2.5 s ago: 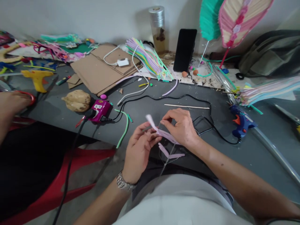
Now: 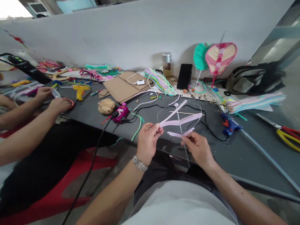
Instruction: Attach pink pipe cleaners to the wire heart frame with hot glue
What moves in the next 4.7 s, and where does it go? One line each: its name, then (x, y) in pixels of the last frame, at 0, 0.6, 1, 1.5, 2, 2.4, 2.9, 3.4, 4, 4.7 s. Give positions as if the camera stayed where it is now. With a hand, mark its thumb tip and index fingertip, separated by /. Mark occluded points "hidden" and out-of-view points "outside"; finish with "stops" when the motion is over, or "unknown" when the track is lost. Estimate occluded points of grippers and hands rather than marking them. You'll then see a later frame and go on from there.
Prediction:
wire heart frame with pink strips: (180, 122) (185, 128) (184, 129) (183, 130) (184, 129) (183, 130) (175, 129) (173, 126) (174, 127) (173, 129)
red and yellow scissors: (280, 130) (280, 130) (280, 130) (280, 130) (280, 130) (280, 130) (277, 139) (275, 149) (197, 146) (194, 150)
short pink pipe cleaner: (174, 112) (177, 124) (175, 124) (179, 133) (178, 127) (189, 127) (169, 126) (164, 125) stops
left hand: (160, 124)/(153, 127) (164, 136)/(165, 138) (164, 138)/(164, 141) (164, 141)/(163, 143) (165, 141)/(164, 142) (169, 141)/(166, 140) (162, 137)/(160, 138) (161, 136)/(160, 138) (162, 137)/(162, 138) (161, 138)/(162, 139)
right hand: (181, 136)/(182, 141) (192, 141)/(192, 145) (192, 141)/(193, 146) (192, 143)/(192, 147) (192, 141)/(192, 145) (192, 142)/(194, 146) unknown

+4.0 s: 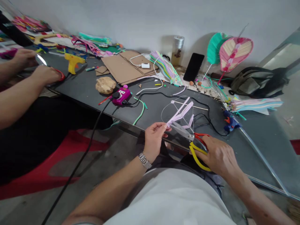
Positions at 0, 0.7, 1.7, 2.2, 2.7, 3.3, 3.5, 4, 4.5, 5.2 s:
wire heart frame with pink strips: (181, 116) (181, 118) (174, 121) (170, 122) (170, 123) (171, 123) (171, 121) (167, 115) (171, 117) (184, 107)
red and yellow scissors: (193, 139) (192, 142) (192, 143) (272, 141) stops
short pink pipe cleaner: (180, 110) (181, 111) (186, 123) (186, 123) (186, 123) (187, 122) (184, 139) (196, 129) (201, 132) (201, 132)
left hand: (169, 124)/(167, 126) (168, 125)/(168, 127) (162, 125)/(160, 127) (156, 125)/(151, 126) (156, 123)/(152, 125) (158, 123)/(155, 127) (158, 123)/(154, 126) (154, 117)/(150, 121) (156, 119)/(151, 123) (166, 125)/(167, 127)
right hand: (193, 149)/(201, 145) (193, 151)/(202, 151) (191, 152)/(200, 153) (257, 146)/(271, 154) unknown

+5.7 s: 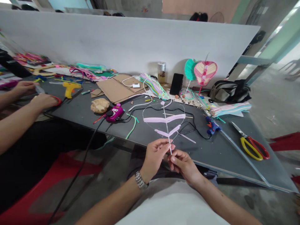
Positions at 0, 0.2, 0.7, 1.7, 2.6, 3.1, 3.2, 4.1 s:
wire heart frame with pink strips: (166, 121) (166, 122) (177, 131) (176, 135) (179, 133) (157, 125) (155, 126) (170, 133)
short pink pipe cleaner: (187, 137) (187, 137) hidden hidden hidden (186, 136) (184, 136) (167, 142)
left hand: (173, 144)/(172, 142) (171, 145)/(171, 144) (178, 155)/(177, 154) (168, 142)/(168, 138) (151, 141)/(148, 138) (160, 139)/(158, 141) (159, 140)/(157, 142) (172, 147)/(171, 147)
right hand: (170, 157)/(169, 161) (171, 156)/(171, 162) (181, 134)/(180, 135) (182, 136)/(179, 139) (183, 135)/(181, 137) (193, 135)/(191, 137) (190, 137)/(189, 140) (175, 145)/(173, 147)

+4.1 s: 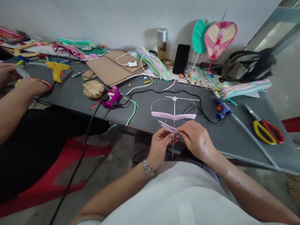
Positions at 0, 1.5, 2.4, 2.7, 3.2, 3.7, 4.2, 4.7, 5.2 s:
wire heart frame with pink strips: (174, 117) (175, 120) (176, 121) (176, 121) (179, 121) stops
short pink pipe cleaner: (171, 128) (170, 131) (175, 132) (175, 131) (176, 140) stops
left hand: (177, 133)/(175, 133) (178, 133)/(175, 134) (178, 134)/(177, 136) (178, 134)/(178, 135) (181, 143)/(179, 141) (179, 138)/(178, 141) (179, 138)/(179, 142) (178, 137)/(177, 142) (179, 138)/(178, 144)
right hand: (181, 131)/(177, 133) (184, 133)/(179, 137) (192, 129)/(192, 133) (190, 131)/(192, 134) (190, 138)/(193, 143) (189, 138)/(190, 142) (191, 136)/(192, 140) (186, 138)/(190, 141) (188, 136)/(190, 138)

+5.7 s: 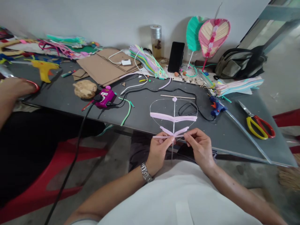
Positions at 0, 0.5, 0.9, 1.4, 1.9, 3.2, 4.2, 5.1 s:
right hand: (184, 133)/(187, 138) (185, 133)/(188, 138) (183, 136)/(185, 136) (182, 133)/(185, 135) (178, 135)/(179, 138) stops

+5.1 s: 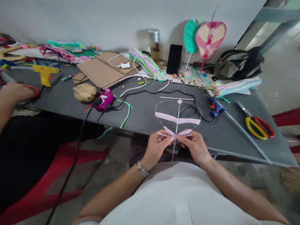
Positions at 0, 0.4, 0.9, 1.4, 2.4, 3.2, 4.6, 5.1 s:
left hand: (175, 136)/(172, 139) (168, 131)/(166, 134) (170, 132)/(169, 136) (175, 136)/(174, 139) (174, 135)/(173, 138) (169, 130)/(170, 133) (168, 129)/(167, 131) (166, 128)/(166, 131)
right hand: (177, 136)/(178, 140) (176, 136)/(179, 140) (175, 137)/(178, 140) (179, 136)/(179, 137) (182, 135)/(184, 137) (184, 142)/(185, 145) (173, 137)/(170, 141) (172, 136)/(170, 139)

